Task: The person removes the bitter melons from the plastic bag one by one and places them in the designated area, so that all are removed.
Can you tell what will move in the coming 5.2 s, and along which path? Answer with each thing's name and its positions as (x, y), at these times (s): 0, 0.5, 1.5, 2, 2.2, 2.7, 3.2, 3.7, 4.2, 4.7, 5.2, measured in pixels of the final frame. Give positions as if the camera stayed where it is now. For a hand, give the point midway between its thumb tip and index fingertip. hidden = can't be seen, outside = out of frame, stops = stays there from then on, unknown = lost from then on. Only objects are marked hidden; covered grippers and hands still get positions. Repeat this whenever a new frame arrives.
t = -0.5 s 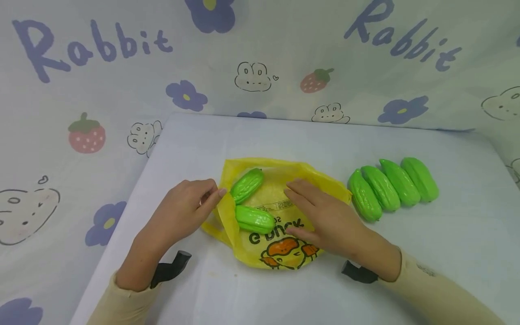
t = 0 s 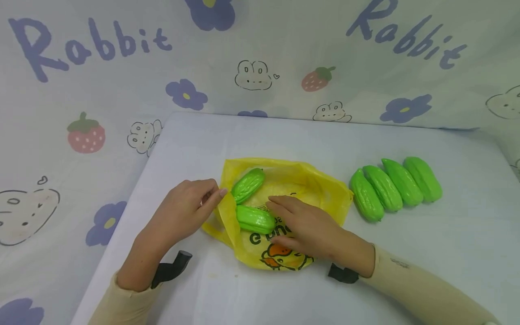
green bitter melon: (255, 219) (254, 219) (254, 222) (257, 225) (258, 225) (270, 224) (302, 222) (354, 223) (397, 233) (420, 238) (416, 243)
right hand: (261, 224) (254, 227) (256, 229) (259, 231) (262, 230) (277, 232) (311, 231) (360, 237) (398, 248) (420, 256) (416, 257)

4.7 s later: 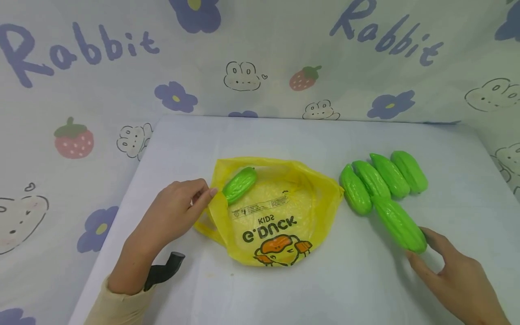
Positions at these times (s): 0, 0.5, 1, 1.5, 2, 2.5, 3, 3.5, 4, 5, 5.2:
green bitter melon: (400, 224) (396, 228) (382, 226) stops
green bitter melon: (239, 184) (239, 184) (239, 184) (239, 184) (239, 184) (239, 184) (237, 186) (239, 191) (242, 198) (266, 204) (279, 200)
right hand: (409, 246) (406, 248) (402, 244) (373, 217) (289, 208) (244, 194) (234, 185) (236, 187) (243, 196) (272, 208) (281, 206)

